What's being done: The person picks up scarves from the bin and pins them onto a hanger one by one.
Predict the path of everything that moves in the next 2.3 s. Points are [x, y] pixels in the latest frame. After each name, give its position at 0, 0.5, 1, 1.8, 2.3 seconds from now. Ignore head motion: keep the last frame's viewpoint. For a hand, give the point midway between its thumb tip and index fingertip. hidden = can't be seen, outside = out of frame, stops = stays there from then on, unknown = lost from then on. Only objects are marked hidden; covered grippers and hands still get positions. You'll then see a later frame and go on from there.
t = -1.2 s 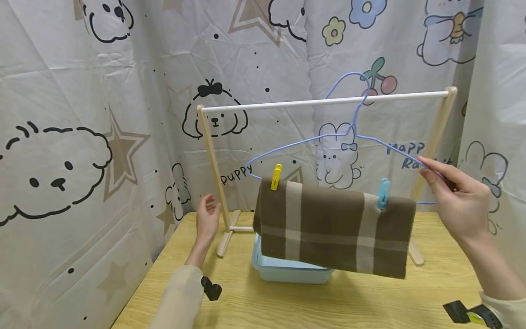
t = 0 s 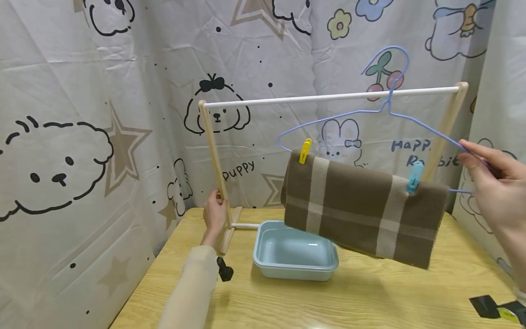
blue hanger with pinned brown plaid scarf: [364, 190] [380, 184] [390, 183] [391, 187] [389, 191]
right hand: [456, 149] [468, 142] [463, 142] [456, 154] [450, 158]

